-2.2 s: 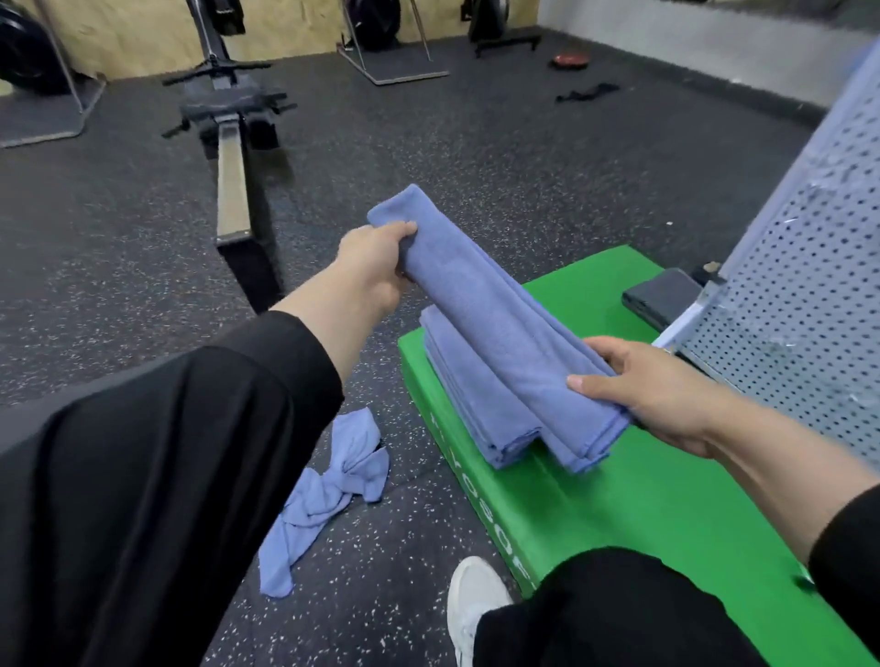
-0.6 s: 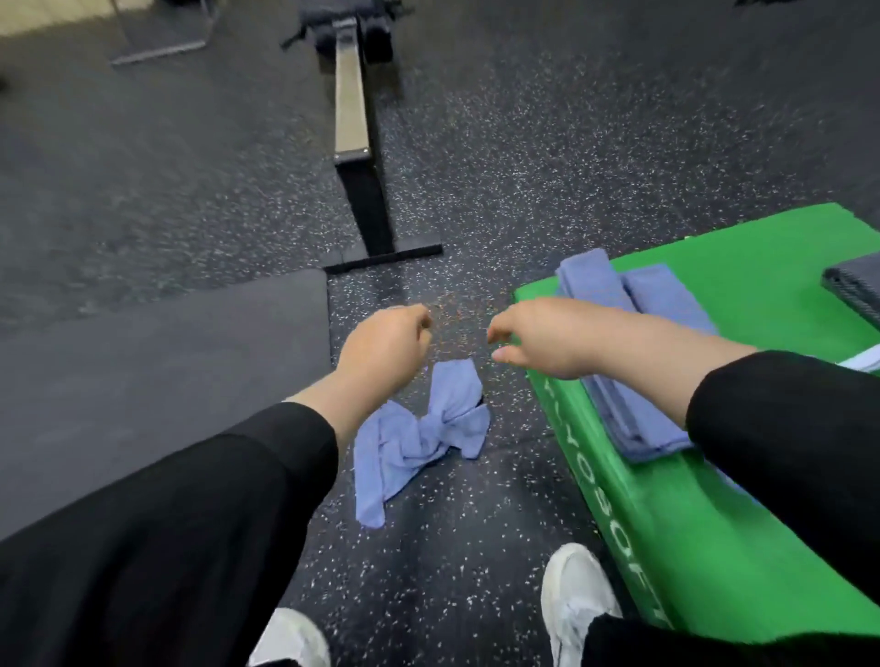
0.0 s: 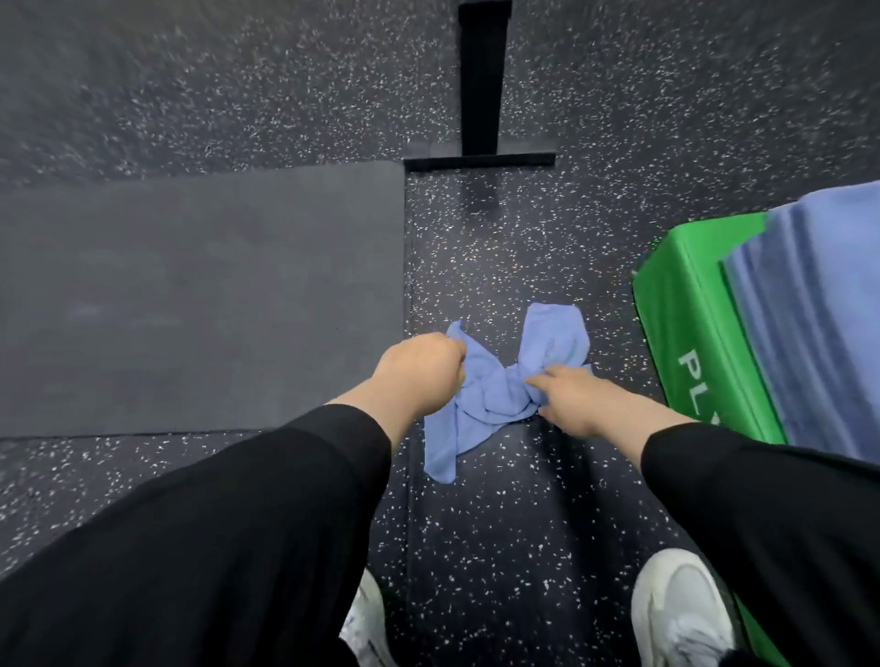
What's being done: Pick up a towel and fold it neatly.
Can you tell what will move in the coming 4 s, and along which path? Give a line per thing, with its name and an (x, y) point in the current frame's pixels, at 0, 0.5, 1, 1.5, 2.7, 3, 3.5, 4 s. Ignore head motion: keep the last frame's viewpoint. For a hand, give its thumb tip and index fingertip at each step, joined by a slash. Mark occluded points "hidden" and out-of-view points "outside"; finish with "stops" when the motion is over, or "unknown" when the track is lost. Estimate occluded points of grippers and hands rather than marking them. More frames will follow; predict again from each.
blue towel with logo: (502, 392) (508, 394) (524, 385) (669, 312) (563, 300) (615, 347) (562, 330) (558, 309)
left hand: (446, 358)/(448, 362) (459, 371)/(460, 384) (490, 331)/(488, 339) outside (537, 42)/(501, 139) outside outside unknown
right hand: (546, 406)/(537, 389) (540, 417)/(526, 407) (593, 326)/(588, 338) unknown

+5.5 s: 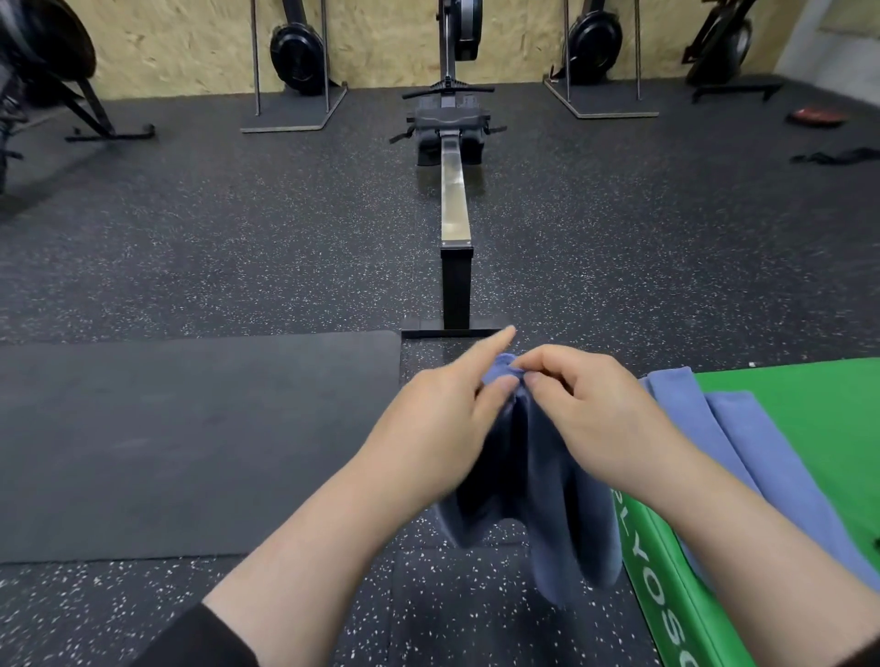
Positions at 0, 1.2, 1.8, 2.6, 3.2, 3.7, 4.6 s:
blue towel with logo: (529, 474) (503, 488) (507, 471) (501, 466) (460, 476) (506, 450) (519, 491)
left hand: (511, 376)/(519, 326) (505, 385)/(487, 400) (513, 405)/(517, 371) (493, 391)/(482, 402) (428, 356)/(430, 385) (504, 365)/(524, 372) (516, 433)/(502, 437)
right hand: (528, 375)/(504, 382) (511, 383)/(501, 387) (514, 389)/(502, 401) (506, 392)/(501, 400) (531, 371)/(528, 401) (519, 390)/(484, 389) (558, 375)/(522, 384)

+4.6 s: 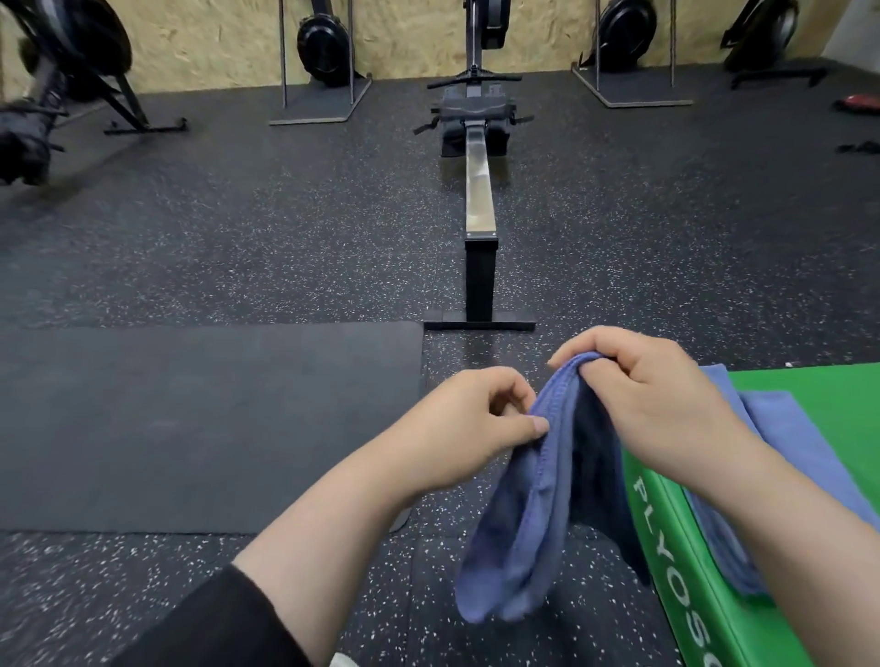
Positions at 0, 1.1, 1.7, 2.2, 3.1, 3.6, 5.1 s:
blue towel with logo: (550, 481) (526, 467) (533, 460) (523, 493) (543, 542) (530, 450) (512, 474)
left hand: (548, 423)/(532, 426) (356, 383)/(398, 368) (352, 419)/(379, 394) (330, 358)/(327, 386) (569, 401)/(537, 382) (403, 428)/(386, 447) (427, 353)/(422, 375)
right hand: (591, 366)/(555, 374) (690, 370)/(665, 371) (727, 354)/(700, 347) (758, 368)/(707, 364) (524, 375)/(520, 398) (665, 335)/(649, 353) (611, 367)/(602, 391)

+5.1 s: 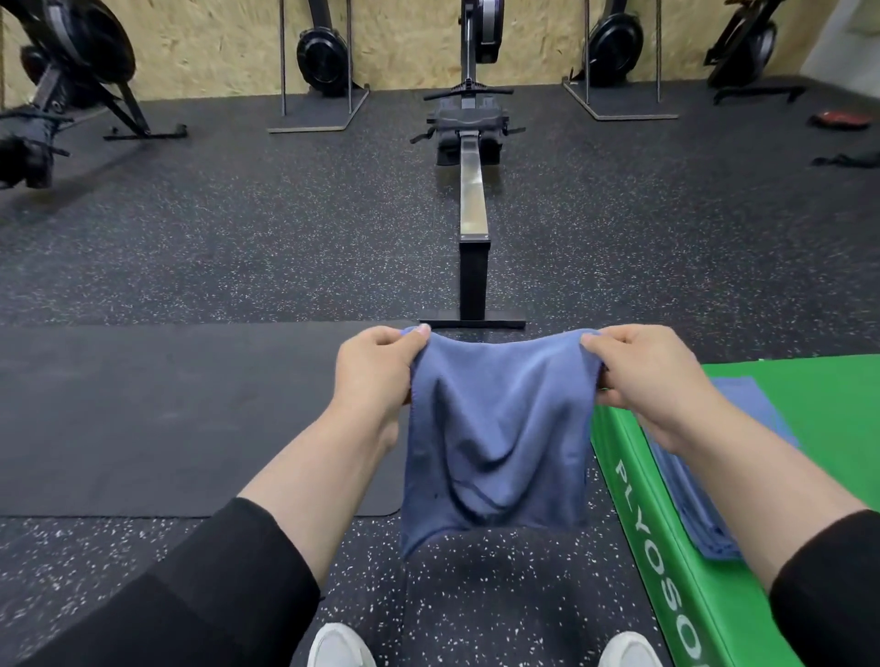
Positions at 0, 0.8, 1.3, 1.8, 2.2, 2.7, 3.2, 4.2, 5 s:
blue towel with logo: (498, 429) (500, 386) (529, 402) (510, 403) (507, 403) (487, 381) (492, 380) (482, 389) (475, 372)
left hand: (426, 327)/(422, 345) (516, 331)/(524, 341) (489, 375)/(494, 339) (479, 382)/(485, 365) (457, 365)/(440, 378) (449, 339)/(436, 317) (454, 322)/(438, 335) (471, 320)/(473, 284) (459, 279)/(461, 293)
right hand: (582, 339)/(574, 359) (523, 322)/(495, 348) (532, 357)/(517, 359) (534, 348)/(516, 346) (551, 344)/(538, 349) (551, 333)/(548, 345) (540, 319)/(545, 330) (503, 344)/(485, 326) (476, 360)/(470, 360)

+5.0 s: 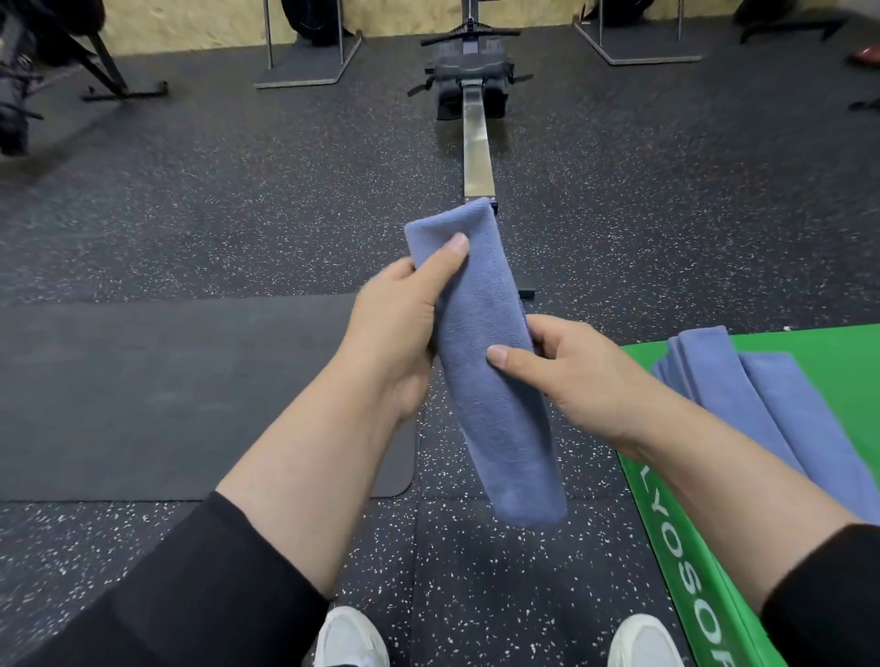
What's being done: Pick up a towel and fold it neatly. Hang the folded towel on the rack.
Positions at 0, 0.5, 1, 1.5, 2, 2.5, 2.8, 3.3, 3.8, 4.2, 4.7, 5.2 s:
blue towel with logo: (488, 364) (490, 364) (485, 327) (611, 325) outside outside outside outside outside outside outside outside
left hand: (468, 254)/(471, 270) (460, 286)/(466, 287) (468, 307)/(480, 310) (579, 301)/(562, 394) outside outside outside outside outside outside outside outside
right hand: (489, 351)/(482, 348) (487, 380)/(489, 373) (493, 383)/(513, 302) (648, 337)/(639, 328) outside unknown

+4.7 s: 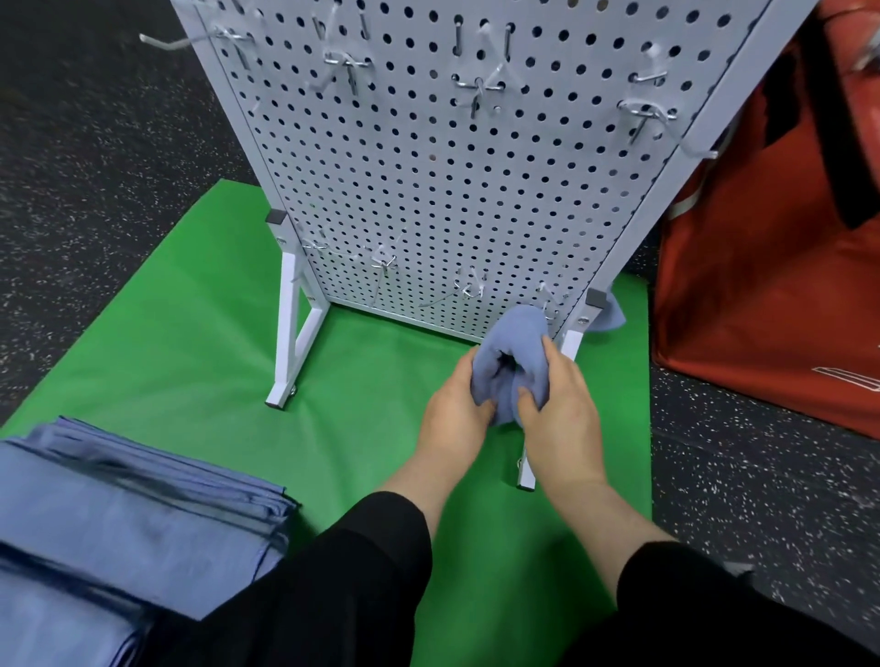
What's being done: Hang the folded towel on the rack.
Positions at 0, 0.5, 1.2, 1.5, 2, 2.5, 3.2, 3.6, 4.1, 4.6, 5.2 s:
blue towel with logo: (513, 351) (507, 355) (493, 350) stops
folded blue towel: (58, 619) (58, 619) (58, 619) (58, 619) (58, 619) outside (337, 394) (403, 371) (420, 323) (418, 275) (442, 301)
left hand: (489, 405)/(491, 359) (466, 426)/(485, 384) (300, 449)/(322, 414) outside outside outside (309, 420)/(291, 390) (352, 391)/(349, 372) (374, 353)/(375, 354) (377, 313)/(385, 336) (430, 329)/(413, 359)
right hand: (524, 388)/(546, 339) (496, 422)/(505, 384) (354, 448)/(356, 445) (146, 532)/(163, 512) outside/(9, 627) outside (334, 416)/(346, 400) (432, 391)/(421, 356) (458, 336)/(440, 306) (452, 271)/(436, 258) (469, 312)/(462, 300)

